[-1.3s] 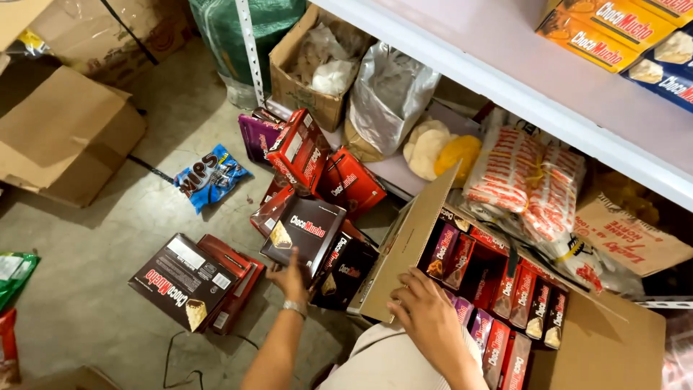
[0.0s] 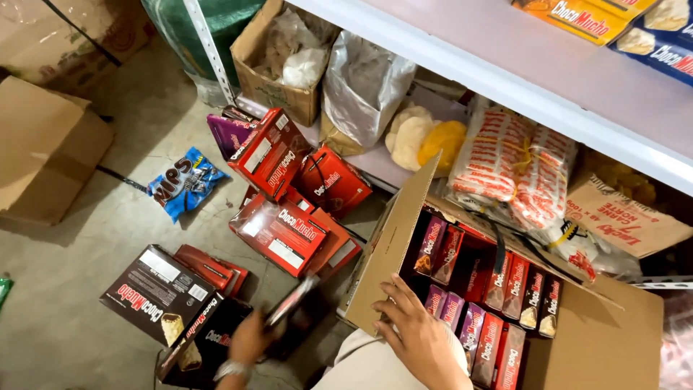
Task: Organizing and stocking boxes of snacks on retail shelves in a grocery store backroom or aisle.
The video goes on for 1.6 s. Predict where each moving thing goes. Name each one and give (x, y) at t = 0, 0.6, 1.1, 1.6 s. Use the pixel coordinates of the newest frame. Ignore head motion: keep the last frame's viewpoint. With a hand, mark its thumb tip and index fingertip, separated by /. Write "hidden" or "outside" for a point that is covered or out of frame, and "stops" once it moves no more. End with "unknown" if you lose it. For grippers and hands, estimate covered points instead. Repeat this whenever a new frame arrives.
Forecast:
dark brown Choco Mucho box: (292, 314) (272, 374) stops
red Choco Mucho box: (279, 232) (273, 232) (175, 289) (236, 254)
left hand: (280, 326)/(265, 303) (285, 259)/(289, 265) (200, 312)/(182, 314) (308, 261)/(299, 233)

